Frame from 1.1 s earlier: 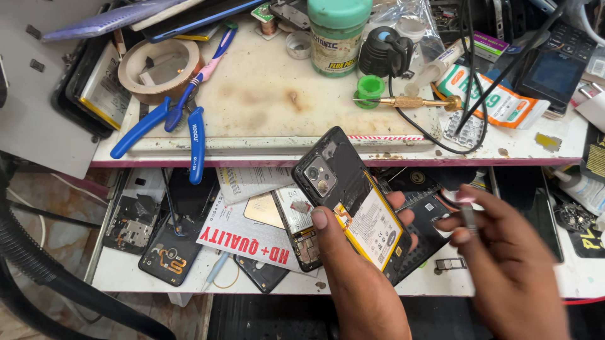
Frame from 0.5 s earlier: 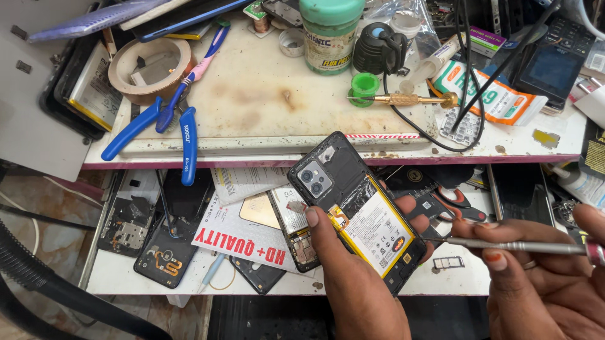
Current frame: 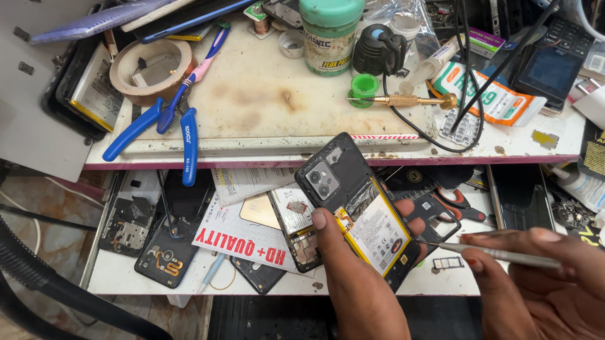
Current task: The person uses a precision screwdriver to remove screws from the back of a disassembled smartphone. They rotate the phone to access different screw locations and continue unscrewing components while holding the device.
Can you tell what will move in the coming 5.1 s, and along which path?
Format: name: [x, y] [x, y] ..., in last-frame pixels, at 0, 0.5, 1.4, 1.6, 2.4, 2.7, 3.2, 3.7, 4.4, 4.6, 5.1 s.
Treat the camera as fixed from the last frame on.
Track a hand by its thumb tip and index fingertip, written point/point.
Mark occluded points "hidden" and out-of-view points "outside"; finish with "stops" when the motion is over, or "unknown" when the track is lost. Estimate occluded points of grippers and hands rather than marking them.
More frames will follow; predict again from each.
black smartphone with exposed battery: [358, 212] [359, 214] [358, 211] [358, 209] [359, 209] [358, 208] [359, 210] [359, 209] [357, 210] [345, 203] [335, 209]
silver precision screwdriver with red cap: [506, 256] [497, 256] [493, 243] [494, 242] [493, 243] [494, 244] [494, 243] [492, 244] [520, 235] [483, 221] [470, 207]
left hand: [312, 212]/[373, 190] [317, 211]/[370, 193] [314, 207]/[368, 192] [314, 207]/[369, 187] [316, 209]/[371, 191] [316, 209]/[373, 192] [317, 210]/[374, 194] [317, 209]/[373, 193] [317, 210]/[368, 193] [308, 211]/[357, 187] [293, 217]/[344, 181]
right hand: [481, 254]/[539, 218] [476, 260]/[523, 236] [477, 241]/[536, 203] [480, 249]/[538, 206] [469, 250]/[543, 200] [468, 242]/[541, 197] [476, 243]/[549, 198] [473, 247]/[545, 201] [499, 235]/[506, 215] [491, 231]/[502, 199] [426, 234]/[496, 171]

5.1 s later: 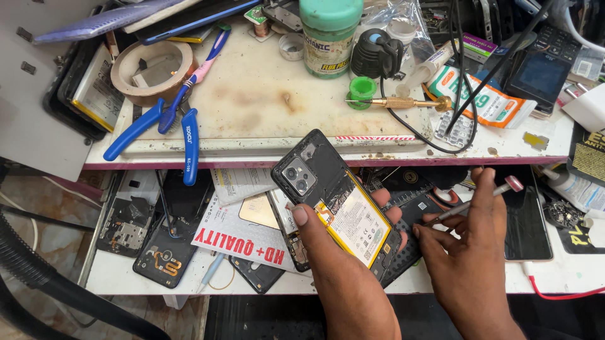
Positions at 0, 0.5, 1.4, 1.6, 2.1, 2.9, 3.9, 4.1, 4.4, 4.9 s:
black smartphone with exposed battery: [337, 206] [359, 200] [348, 217] [337, 223] [337, 225] [346, 214] [382, 179] [380, 180] [393, 184] [402, 184]
silver precision screwdriver with red cap: [468, 205] [441, 254] [477, 261] [481, 262] [472, 254] [486, 235] [465, 312] [451, 310] [448, 288] [430, 281]
left hand: [296, 214]/[346, 179] [307, 207]/[367, 176] [323, 212]/[369, 180] [297, 221]/[369, 174] [288, 221]/[372, 168] [315, 215]/[369, 185] [372, 194]/[381, 177] [371, 199]/[376, 177] [380, 202]/[389, 183] [384, 207]/[403, 186]
right hand: [425, 232]/[493, 170] [427, 251]/[415, 229] [447, 270]/[445, 249] [473, 265]/[462, 243] [481, 269]/[479, 233] [501, 255]/[493, 235] [429, 279]/[428, 241] [431, 278]/[423, 245] [432, 289]/[430, 263] [417, 286]/[407, 257]

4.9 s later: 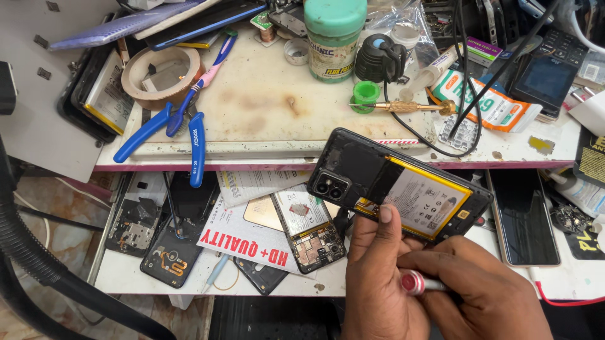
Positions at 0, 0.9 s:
black smartphone with exposed battery: [400, 187] [341, 173]
silver precision screwdriver with red cap: [430, 284] [461, 235]
left hand: [382, 210]/[402, 189] [363, 199]/[353, 174]
right hand: [417, 289]/[407, 260] [450, 244]/[449, 231]

